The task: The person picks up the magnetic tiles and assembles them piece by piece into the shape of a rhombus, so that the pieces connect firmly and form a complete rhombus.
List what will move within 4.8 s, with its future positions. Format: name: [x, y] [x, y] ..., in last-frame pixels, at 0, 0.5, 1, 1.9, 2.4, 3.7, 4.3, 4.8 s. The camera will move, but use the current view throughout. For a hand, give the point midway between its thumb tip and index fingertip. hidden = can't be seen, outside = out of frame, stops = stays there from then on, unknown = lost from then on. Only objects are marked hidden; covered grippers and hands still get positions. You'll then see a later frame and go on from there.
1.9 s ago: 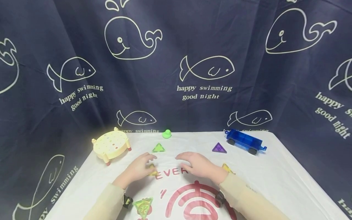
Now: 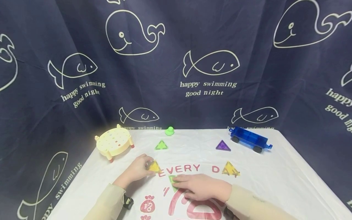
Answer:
green triangular magnetic tile: [175, 182] [190, 167] [192, 167] [190, 166] stops
yellow triangular magnetic tile: [154, 167] [154, 167] [154, 166] [155, 166] [163, 162] [186, 156] stops
left hand: [157, 168] [158, 169] [159, 167] [162, 167] [165, 161] [185, 157] [187, 159] [187, 160]
right hand: [181, 191] [194, 176] [197, 168] [196, 169] [195, 168] stops

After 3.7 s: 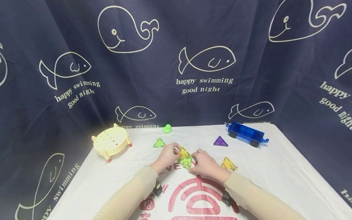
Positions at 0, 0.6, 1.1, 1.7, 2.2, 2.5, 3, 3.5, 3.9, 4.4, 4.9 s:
green triangular magnetic tile: [159, 144] [159, 144] [159, 144] [159, 144] [159, 144] [159, 143] [160, 143] [160, 146] [160, 154] [161, 156] [169, 160]
left hand: [184, 154] [185, 156] [185, 157] [181, 156] [160, 142] [158, 142] [165, 142] [164, 147] [164, 155] [161, 155] [168, 160]

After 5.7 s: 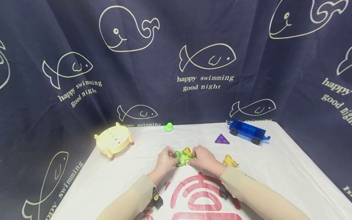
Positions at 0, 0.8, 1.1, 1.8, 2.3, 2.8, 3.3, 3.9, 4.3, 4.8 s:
green triangular magnetic tile: [186, 159] [187, 159] [187, 159] [187, 159] [186, 159] [173, 157] stops
yellow triangular magnetic tile: [187, 151] [188, 151] [187, 154] [186, 154] [185, 154] [173, 152] stops
green triangular magnetic tile: [180, 158] [183, 157] [183, 157] [183, 157] [182, 157] [169, 155] stops
yellow triangular magnetic tile: [229, 161] [229, 161] [229, 161] [229, 161] [229, 161] [229, 161] [227, 161] [224, 161] [209, 159] [203, 159]
left hand: [180, 159] [184, 158] [184, 158] [186, 152] [186, 156] [176, 155] stops
right hand: [194, 162] [194, 162] [194, 162] [195, 161] [198, 162] [204, 162] [226, 167] [227, 171] [213, 169] [207, 170]

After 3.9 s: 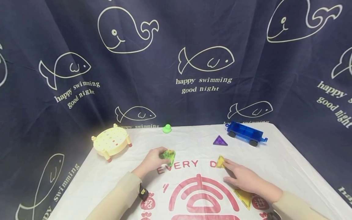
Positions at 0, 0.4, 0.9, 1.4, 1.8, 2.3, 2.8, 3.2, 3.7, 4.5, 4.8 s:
yellow triangular magnetic tile: [222, 163] [207, 161] [201, 161] stops
yellow triangular magnetic tile: [244, 197] [244, 197] [244, 197] [244, 197] [244, 197] [243, 195] [241, 187] [230, 171] [227, 162] [215, 157] [211, 156]
left hand: [173, 156] [173, 157] [172, 157] [168, 176] [196, 174] [204, 172] [204, 174] [205, 177] stops
right hand: [226, 173] [212, 171] [205, 171] [216, 172] [231, 180] [240, 195] [241, 191] [230, 175] [234, 166] [222, 159] [218, 157]

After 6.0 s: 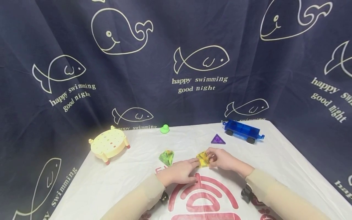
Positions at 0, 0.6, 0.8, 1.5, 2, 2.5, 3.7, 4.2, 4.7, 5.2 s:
yellow triangular magnetic tile: [205, 158] [204, 158] [204, 160] [203, 155] [202, 150] stops
purple triangular magnetic tile: [218, 140] [217, 140] [216, 140] [218, 144] [220, 157] [222, 157] [219, 156] [218, 159] [214, 160] [210, 157]
left hand: [202, 173] [202, 179] [204, 183] [206, 178] [207, 172] stops
right hand: [211, 162] [220, 144] [218, 144] [219, 151] [222, 165] [223, 156] [226, 154] [222, 158] [216, 157] [212, 156]

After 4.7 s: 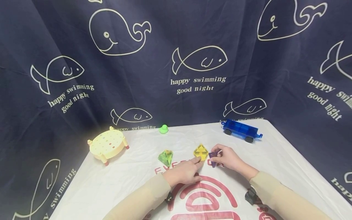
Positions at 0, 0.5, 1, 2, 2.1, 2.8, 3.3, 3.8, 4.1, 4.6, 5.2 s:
green triangular magnetic tile: [168, 159] [168, 159] [168, 159] [168, 159] [168, 159] [168, 159] [168, 159] [168, 159] [171, 159] [183, 160] [187, 159]
yellow triangular magnetic tile: [168, 153] [168, 153] [168, 153] [168, 153] [168, 153] [168, 153] [168, 153] [169, 153] [171, 153] [181, 154] [185, 154]
green triangular magnetic tile: [163, 158] [163, 158] [163, 158] [163, 158] [163, 158] [163, 158] [163, 158] [164, 157] [168, 157] [179, 158] [183, 158]
yellow triangular magnetic tile: [201, 156] [201, 155] [200, 155] [200, 156] [200, 156] [200, 158] [199, 157] [199, 157] [199, 158] [194, 159] [191, 159]
yellow triangular magnetic tile: [201, 149] [201, 149] [201, 149] [199, 151] [199, 151] [199, 152] [199, 152] [199, 151] [199, 151] [194, 151] [192, 152]
purple triangular magnetic tile: [213, 159] [209, 157] [207, 155] [205, 154] [205, 154] [205, 155] [205, 155] [205, 155] [205, 155] [199, 157] [196, 157]
left hand: [206, 172] [207, 171] [206, 172] [205, 171] [205, 171] [176, 183] [162, 159] [169, 158] [173, 159] [184, 159] [186, 158]
right hand: [214, 157] [210, 156] [209, 155] [207, 154] [207, 154] [207, 156] [207, 157] [207, 157] [207, 157] [204, 157] [202, 157]

